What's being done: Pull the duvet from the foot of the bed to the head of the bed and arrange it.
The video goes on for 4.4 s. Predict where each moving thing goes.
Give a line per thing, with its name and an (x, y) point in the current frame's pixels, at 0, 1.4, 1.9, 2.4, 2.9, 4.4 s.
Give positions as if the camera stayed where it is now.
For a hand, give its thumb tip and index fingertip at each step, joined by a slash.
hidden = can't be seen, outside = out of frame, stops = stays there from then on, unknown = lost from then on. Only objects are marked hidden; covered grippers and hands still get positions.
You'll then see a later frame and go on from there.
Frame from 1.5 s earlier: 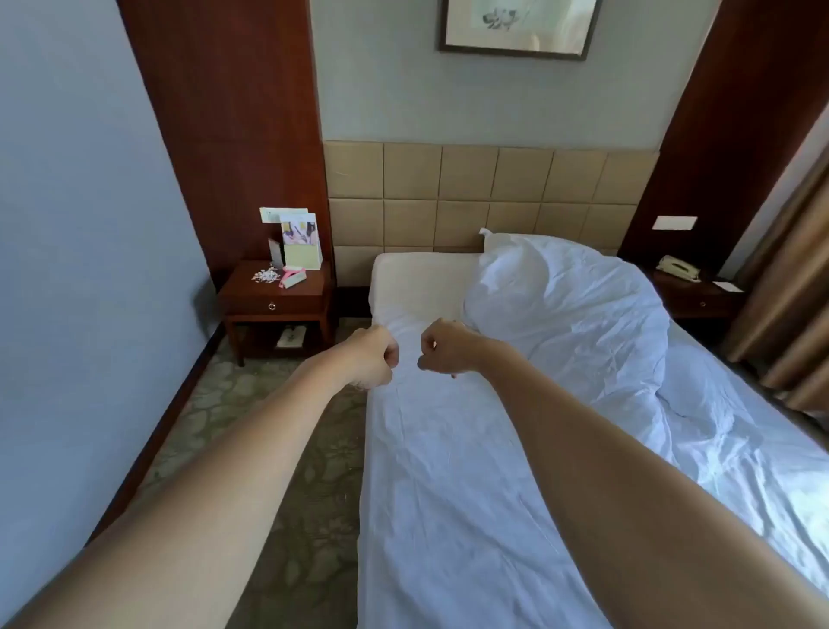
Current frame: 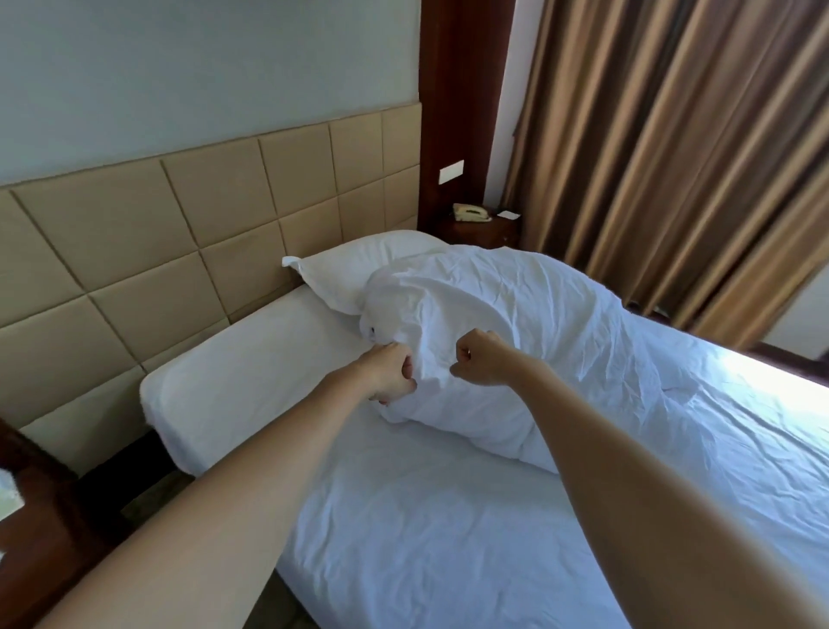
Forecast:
white duvet: (531, 337) (531, 337) (457, 341) (461, 341) (434, 330) (458, 447)
left hand: (409, 382)/(404, 379) (421, 282)/(414, 253) (425, 293)/(420, 295) (407, 305)/(423, 295) (367, 336)/(394, 326) (446, 568)/(451, 560)
right hand: (461, 365)/(473, 366) (434, 281)/(435, 251) (431, 298)/(427, 273) (427, 295)/(438, 290) (389, 324)/(407, 319) (487, 583)/(487, 575)

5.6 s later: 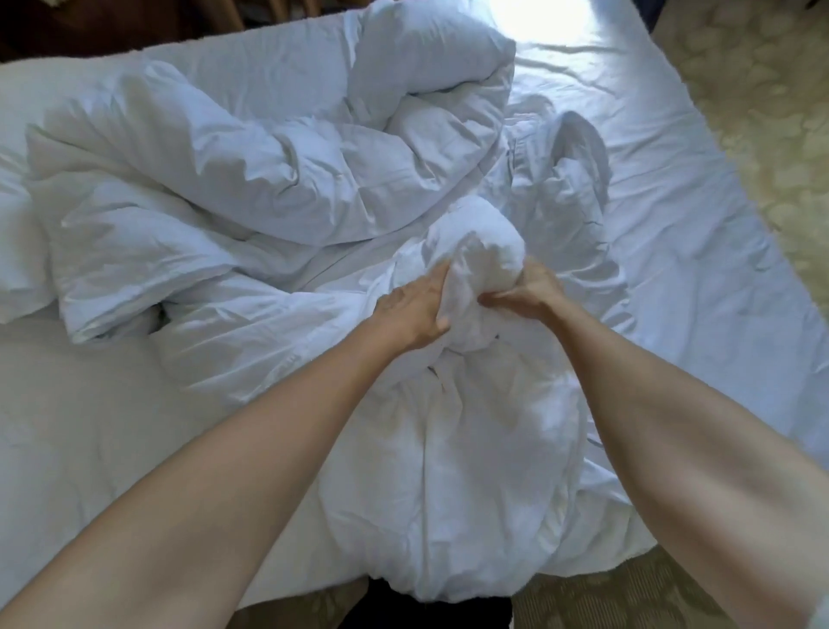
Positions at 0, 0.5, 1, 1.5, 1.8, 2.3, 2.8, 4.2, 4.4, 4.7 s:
white duvet: (382, 259) (350, 293) (349, 428) outside outside outside outside (44, 477) (67, 457) (36, 453)
left hand: (447, 316)/(450, 253) (312, 386)/(305, 363) outside/(8, 574) outside unknown
right hand: (480, 301)/(510, 264) (401, 369)/(368, 358) (172, 602)/(161, 567) outside outside outside outside outside outside outside

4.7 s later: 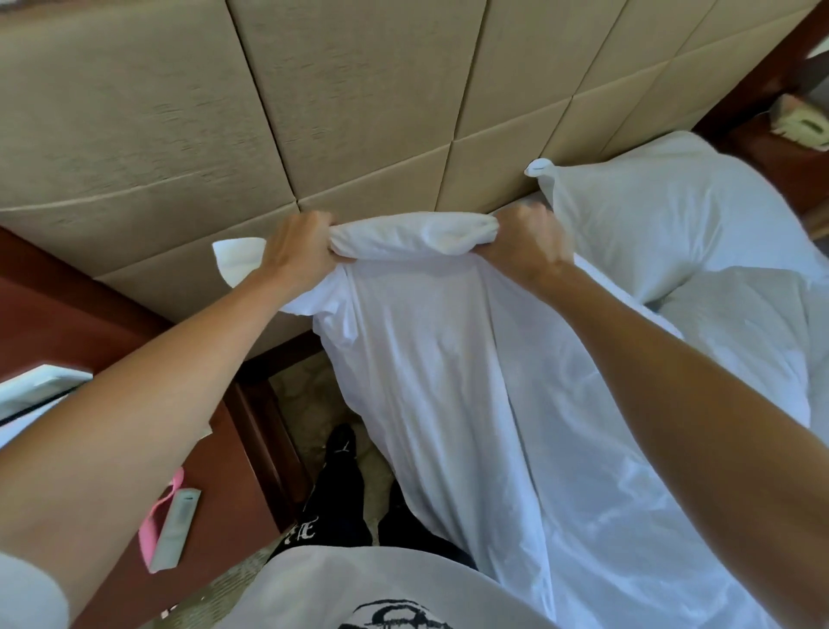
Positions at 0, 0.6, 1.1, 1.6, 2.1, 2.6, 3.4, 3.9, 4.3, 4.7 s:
white duvet: (583, 421) (501, 394) (518, 410) (574, 427) (574, 427) (553, 410) (599, 306) (575, 352) (587, 438) (587, 438)
left hand: (349, 253)/(330, 251) (219, 244)/(227, 243) (280, 250)/(283, 237) (449, 262)/(449, 256) (533, 291)/(527, 268) (526, 322)/(519, 293) (533, 134)/(541, 126) (498, 192)/(501, 191) (525, 271)/(523, 273) (588, 436)/(585, 437)
right hand: (469, 244)/(500, 249) (342, 218)/(363, 200) (375, 227)/(381, 215) (556, 285)/(551, 282) (589, 323)/(581, 292) (556, 334)/(556, 300) (643, 112)/(633, 113) (595, 199)/(591, 191) (615, 299)/(612, 294) (681, 479)/(664, 476)

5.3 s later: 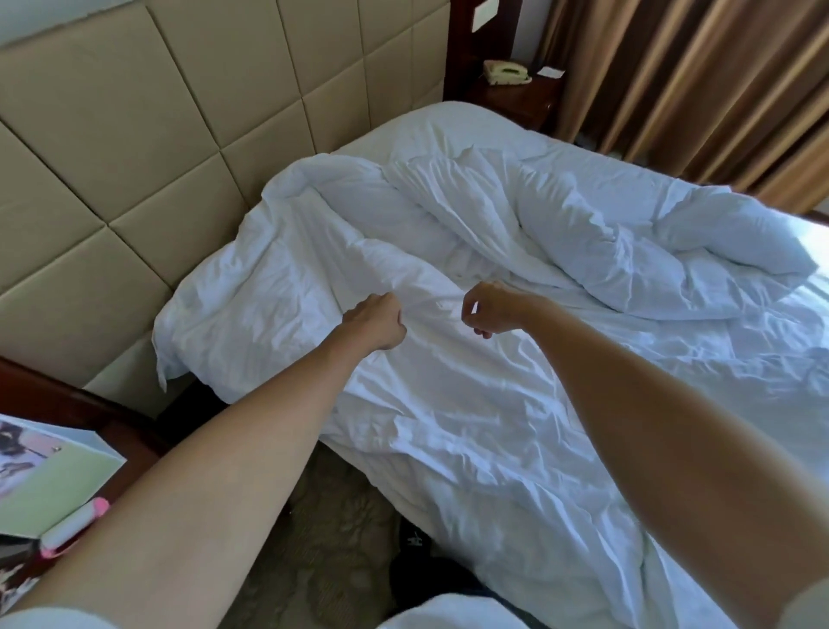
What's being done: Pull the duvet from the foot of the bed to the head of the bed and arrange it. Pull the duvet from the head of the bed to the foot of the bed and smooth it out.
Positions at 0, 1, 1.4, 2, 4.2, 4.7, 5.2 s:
white duvet: (505, 344) (505, 344) (463, 229) (471, 158) (425, 131) (419, 144) (453, 52)
left hand: (394, 324)/(392, 327) (430, 197)/(431, 176) (437, 171)/(434, 140) outside outside (362, 55)/(356, 52) outside
right hand: (475, 314)/(472, 325) (445, 222)/(456, 186) (491, 155)/(487, 150) (529, 36)/(522, 38) outside (474, 27)/(481, 32) outside

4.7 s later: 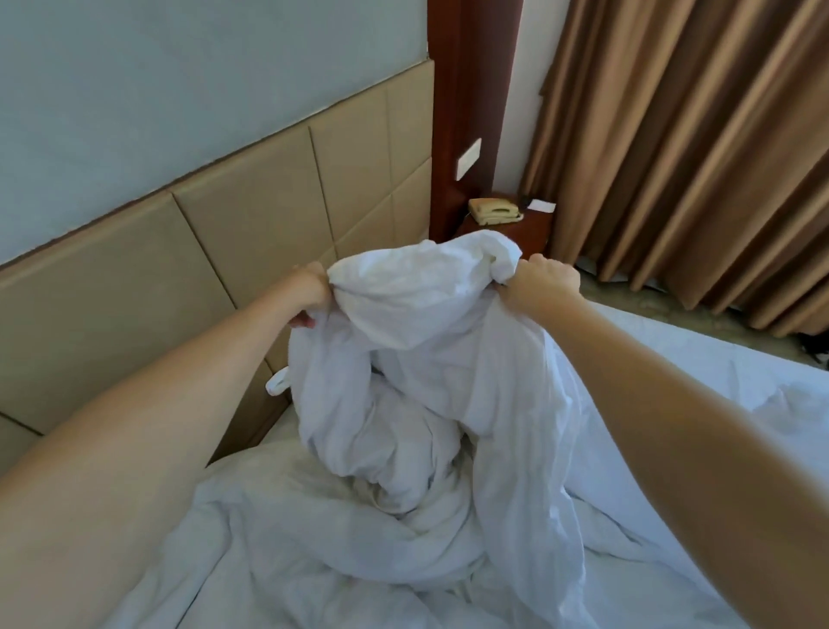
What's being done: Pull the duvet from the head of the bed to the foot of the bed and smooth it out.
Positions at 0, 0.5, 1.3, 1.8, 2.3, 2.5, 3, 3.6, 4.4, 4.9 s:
white duvet: (434, 467) (476, 295) (450, 469) (414, 478) (366, 471) (401, 483) (489, 534) stops
left hand: (328, 317)/(317, 313) outside (398, 448)/(358, 428) (358, 368)/(362, 373) (298, 313)/(285, 283) (317, 394)/(308, 371) (328, 523)/(323, 517) outside outside outside
right hand: (506, 275)/(514, 274) (536, 93)/(550, 81) (371, 400)/(404, 398) (353, 354)/(356, 391) (308, 309)/(301, 303) (335, 371)/(327, 372) (398, 516)/(393, 518) outside outside outside

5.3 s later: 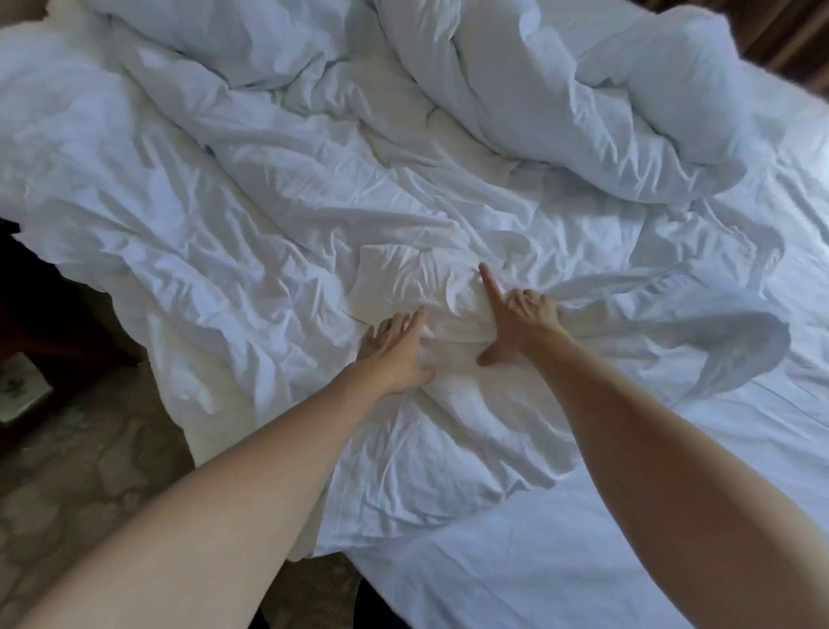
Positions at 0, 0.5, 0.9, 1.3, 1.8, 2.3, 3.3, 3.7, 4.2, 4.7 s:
white duvet: (389, 214) (381, 212) (355, 240) (347, 549) hidden hidden hidden (486, 297) stops
left hand: (436, 372)/(426, 306) (482, 361)/(457, 338) (511, 550)/(503, 494) outside outside unknown
right hand: (481, 361)/(489, 263) (492, 387)/(487, 357) (534, 547)/(551, 503) outside outside outside unknown

